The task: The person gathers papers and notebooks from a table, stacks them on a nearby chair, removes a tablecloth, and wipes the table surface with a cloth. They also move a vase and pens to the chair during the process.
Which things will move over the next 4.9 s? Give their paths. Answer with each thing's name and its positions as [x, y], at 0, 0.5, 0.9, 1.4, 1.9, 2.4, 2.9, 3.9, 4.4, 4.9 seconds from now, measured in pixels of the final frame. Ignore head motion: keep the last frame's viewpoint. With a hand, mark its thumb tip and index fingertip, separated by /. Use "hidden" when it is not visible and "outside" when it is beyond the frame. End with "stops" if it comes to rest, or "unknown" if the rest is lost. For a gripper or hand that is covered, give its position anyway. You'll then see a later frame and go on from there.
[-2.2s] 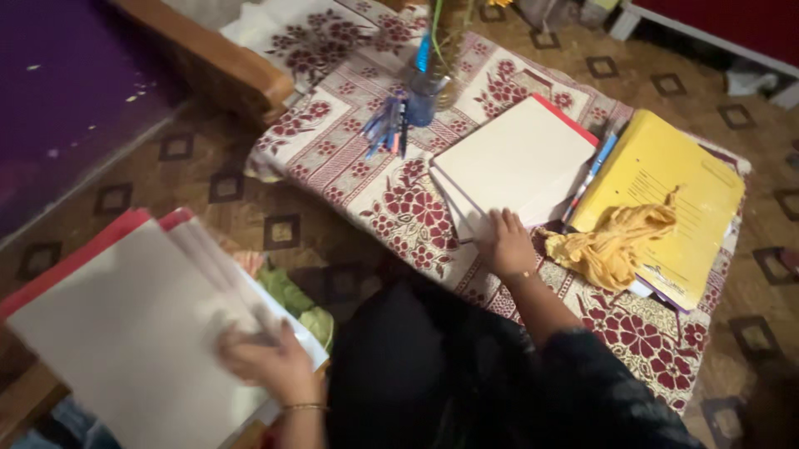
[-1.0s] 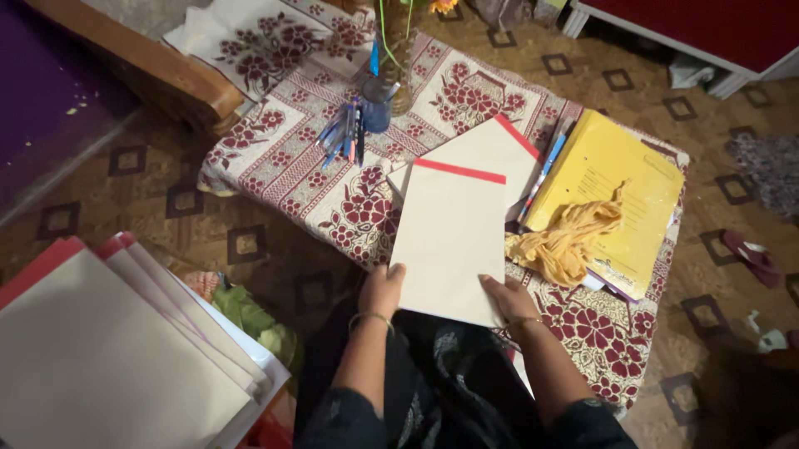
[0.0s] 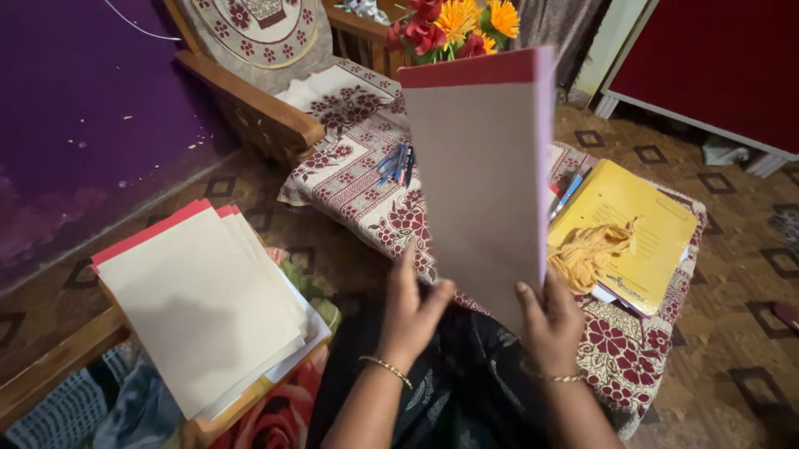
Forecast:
white notepad with red binding: [481, 187] [420, 196] [389, 252] [401, 245] [219, 271] [201, 289] [178, 310] stops
white notepad with red binding: [518, 193] [518, 193] [518, 193] [518, 193] [518, 193] [518, 193] [503, 212] [478, 265] [478, 263] [481, 272]
left hand: [449, 280]/[411, 237] [385, 277]/[381, 235] [349, 275]/[351, 248] [392, 286]/[336, 280] [162, 309]/[171, 303] [160, 317]/[125, 319] [372, 317]/[364, 298] [417, 288]/[395, 264] [419, 285]/[407, 263] [440, 284]/[415, 269]
right hand: [519, 286]/[533, 259] [420, 368]/[434, 298] [438, 378]/[453, 308] [472, 290]/[475, 280] [383, 314]/[371, 306] [412, 283]/[402, 280] [456, 261]/[473, 229] [516, 287]/[516, 298] [497, 295]/[495, 301] [499, 291]/[495, 299]

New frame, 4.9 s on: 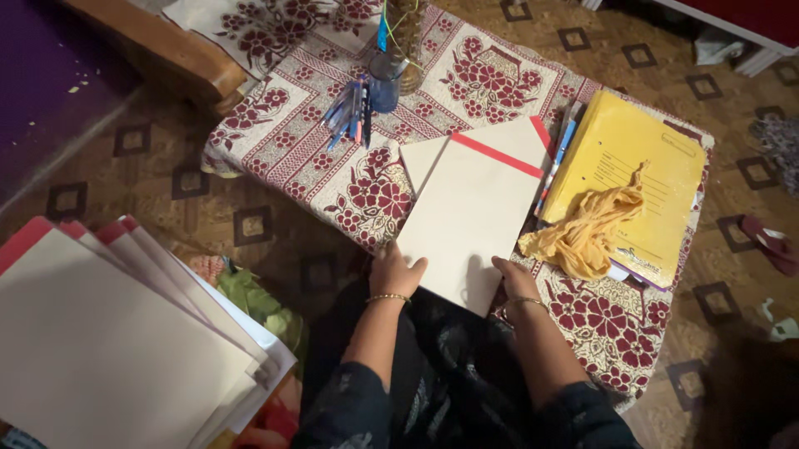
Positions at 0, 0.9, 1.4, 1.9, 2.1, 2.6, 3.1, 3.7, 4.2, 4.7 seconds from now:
white notepad with red binding: [467, 222] [443, 209] [376, 245] [331, 287] [339, 276] [142, 254] [150, 294] [134, 306] [106, 334] [106, 334]
white notepad with red binding: [506, 137] [506, 137] [506, 137] [506, 137] [506, 137] [506, 137] [506, 137] [506, 137] [506, 137] [464, 159]
left hand: [426, 260]/[394, 242] [383, 297]/[349, 270] [325, 345]/[313, 286] [247, 332]/[253, 302] [210, 358]/[254, 290] [63, 382]/[53, 371] [86, 380]/[40, 393] [117, 386]/[70, 401] [369, 289]/[327, 262] [368, 279]/[333, 258]
right hand: [494, 258]/[489, 265] [496, 300]/[500, 261] outside/[376, 382] outside/[371, 417] [408, 378]/[408, 352] [244, 347]/[243, 310] [232, 345]/[276, 324] [374, 278]/[387, 252] [486, 234]/[479, 232] [499, 190]/[490, 206]

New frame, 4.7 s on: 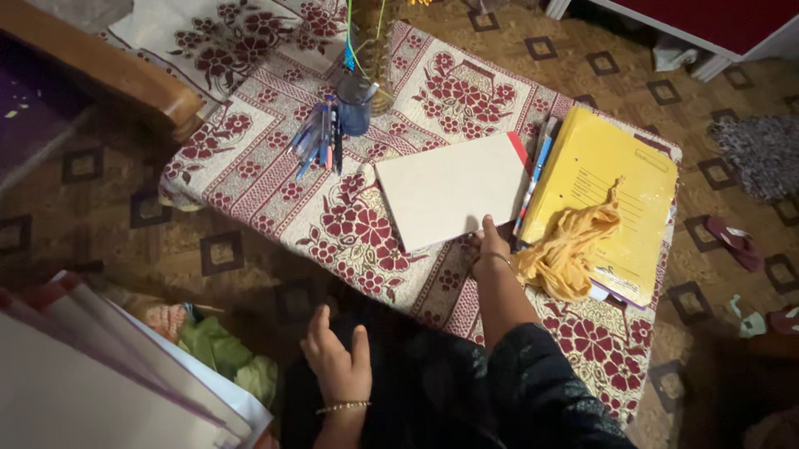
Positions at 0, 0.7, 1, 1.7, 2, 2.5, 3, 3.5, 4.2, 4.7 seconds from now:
white notepad with red binding: [452, 190] [431, 238] [433, 283] [190, 358] [86, 406] [101, 391] [106, 356] stops
yellow cloth: [568, 249] [568, 249] [568, 249] [568, 249] [568, 249] [568, 249] [572, 240] [461, 246] [456, 266] [456, 266]
bunch of yellow file folders: [602, 202] [602, 202] [602, 202] [602, 202] [602, 202] [602, 202] [602, 202] [602, 202] [614, 208] [557, 324]
left hand: [360, 328]/[321, 307] [333, 321]/[329, 306] [294, 353]/[336, 320] outside/[72, 438] outside outside [248, 368]/[212, 348] [400, 343]/[391, 316] [408, 350]/[399, 323] [475, 327]/[466, 313]
right hand: [487, 216]/[480, 232] [483, 249]/[476, 231] [496, 300]/[481, 278] [328, 385]/[360, 327] [211, 422]/[234, 392] [258, 396]/[267, 350] [525, 273]/[537, 253] [498, 267]/[503, 251] [540, 254]/[543, 244] [509, 410]/[511, 388]

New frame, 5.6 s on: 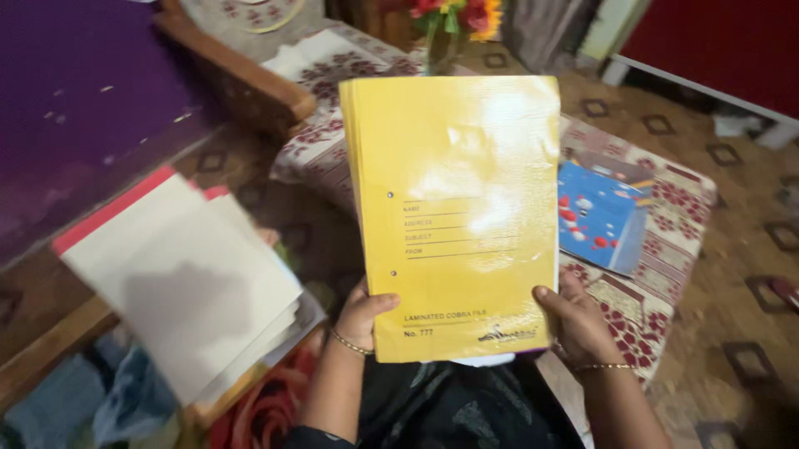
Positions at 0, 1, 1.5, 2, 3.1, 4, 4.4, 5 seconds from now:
bunch of yellow file folders: [456, 218] [205, 257] [186, 262] stops
blue notebook with red and white bubbles: [593, 215] [593, 215] [593, 215] [588, 212] [460, 237] [205, 211] [173, 240] [162, 262]
left hand: [394, 299]/[402, 270] [221, 303]/[181, 290] [326, 278]/[280, 249] [289, 299]/[260, 265] [421, 273]/[420, 241] [172, 259]/[109, 229] [224, 283]/[183, 264] [263, 278]/[258, 261]
right hand: [538, 287]/[535, 267] [292, 273]/[304, 234] [455, 245]/[466, 225] [560, 263]/[578, 234] [503, 324]/[497, 292] [301, 260]/[295, 219] [265, 305]/[259, 260] [451, 250]/[456, 237]

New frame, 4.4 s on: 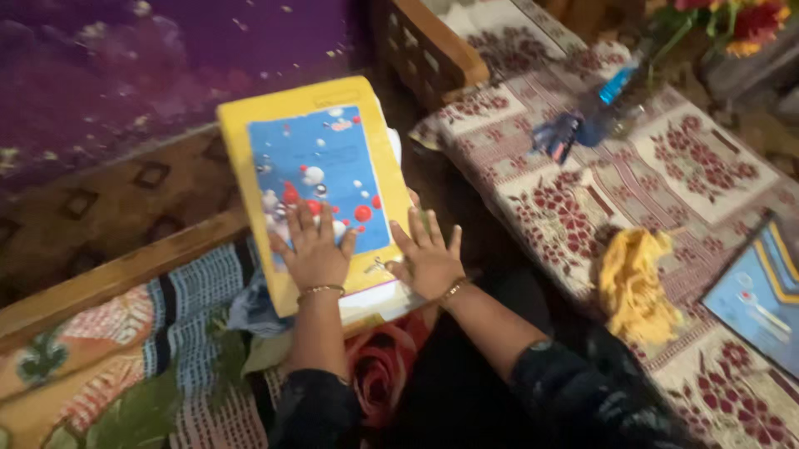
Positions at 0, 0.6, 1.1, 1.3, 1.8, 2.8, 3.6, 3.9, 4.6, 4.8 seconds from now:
blue notebook with red and white bubbles: [317, 187] [295, 203] stops
blue and grey chevron notebook: [762, 299] [762, 299] [752, 302] [744, 295] [756, 283] [621, 193] [614, 254] [646, 247] [576, 290] [534, 217]
left hand: [355, 243]/[324, 214] [404, 254]/[404, 236] [566, 292]/[574, 278] [565, 292]/[571, 271] [567, 306]/[575, 277] [739, 342]/[701, 276] [600, 336]/[613, 295] [525, 260]/[525, 239] [517, 285]/[517, 265] [471, 293]/[466, 270]
right hand: [390, 278]/[396, 232] [585, 280]/[594, 268] [742, 349]/outside [736, 342]/[786, 371] [786, 340]/[792, 333] [664, 396]/[681, 370] [782, 329]/outside [782, 313]/[762, 301] [657, 356]/[659, 301] [601, 286]/[600, 236]

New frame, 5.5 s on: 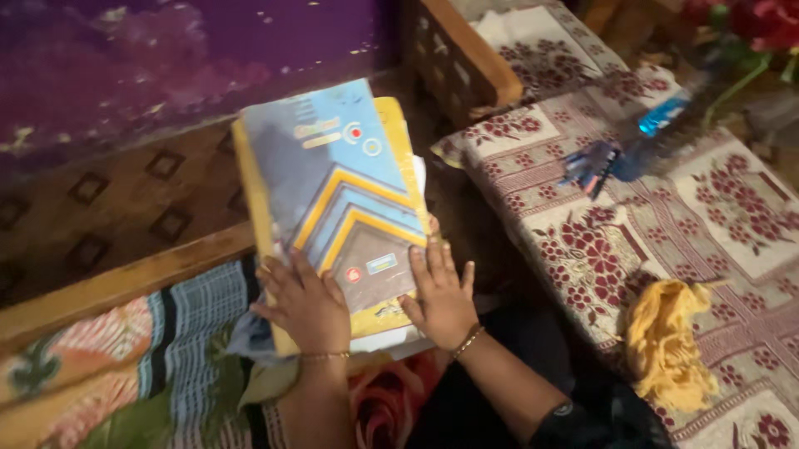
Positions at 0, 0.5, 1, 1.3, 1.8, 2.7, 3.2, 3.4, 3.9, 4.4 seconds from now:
translucent blue cup: [649, 165] [649, 165] [644, 166] [648, 179] [606, 264] [252, 403] hidden hidden hidden hidden
bunch of pens: [591, 167] [591, 167] [591, 167] [591, 167] [591, 167] [591, 167] [591, 167] [591, 167] [591, 151] [605, 148]
left hand: [331, 272]/[291, 248] [585, 347]/[555, 301] [597, 351]/[580, 309] [601, 336]/[585, 298] [606, 326]/[568, 271] [292, 398]/[235, 393] [422, 375]/[424, 369] [550, 323]/[548, 317] [556, 319]/[558, 316] [569, 312]/[571, 312]
right hand: [400, 297]/[414, 245] [554, 267]/[563, 246] [630, 191]/[669, 164] [637, 193]/[651, 197] [620, 300]/[633, 290] [480, 434]/[469, 405] [553, 292]/[548, 283] [572, 244]/[572, 238] [579, 151]/[629, 161] [599, 160]/[614, 164]

